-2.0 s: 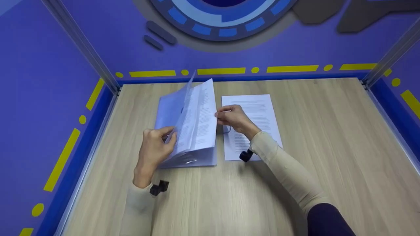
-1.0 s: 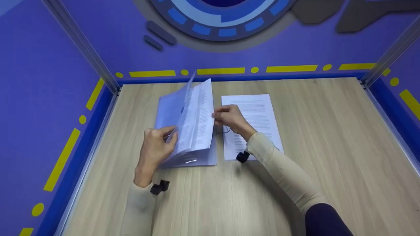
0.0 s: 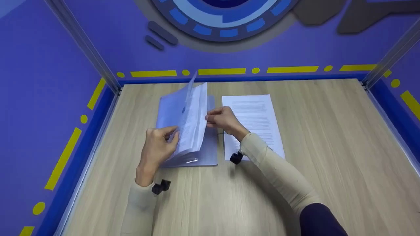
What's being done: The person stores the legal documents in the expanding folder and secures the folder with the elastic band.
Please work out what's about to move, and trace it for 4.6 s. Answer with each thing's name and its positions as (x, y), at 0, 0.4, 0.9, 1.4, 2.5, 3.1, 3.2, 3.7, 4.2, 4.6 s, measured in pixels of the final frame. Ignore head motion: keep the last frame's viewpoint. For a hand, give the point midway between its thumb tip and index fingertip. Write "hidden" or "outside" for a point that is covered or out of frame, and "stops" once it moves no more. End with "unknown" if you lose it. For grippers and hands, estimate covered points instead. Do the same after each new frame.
right hand: (208, 119) (206, 119) (205, 117) (207, 117) (256, 118) (271, 125) (272, 125) (273, 127) (273, 127) (276, 123)

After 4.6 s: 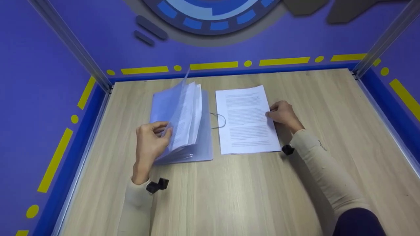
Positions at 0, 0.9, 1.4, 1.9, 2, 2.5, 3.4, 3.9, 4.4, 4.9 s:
printed white document: (245, 119) (248, 117) (255, 114) (255, 113) (254, 113) (245, 114) (234, 115) (228, 114) (221, 112) (214, 112)
right hand: (270, 115) (272, 114) (279, 109) (280, 109) (279, 109) (269, 111) (259, 113) (253, 111) (249, 111) (244, 110)

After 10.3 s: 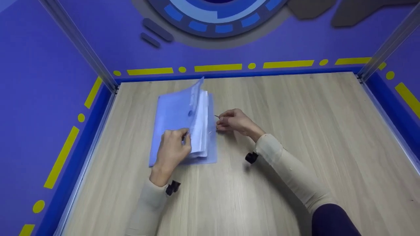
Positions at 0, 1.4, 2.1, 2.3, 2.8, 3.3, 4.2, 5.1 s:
black elastic loop: (219, 118) (219, 118) (219, 118) (219, 118) (229, 121) (224, 120) (206, 122) hidden
left hand: (193, 137) (211, 140) (200, 131) (200, 133) (202, 138) unknown
right hand: (222, 122) (238, 118) (236, 120) (235, 121) (234, 125) (226, 126) (207, 125) unknown

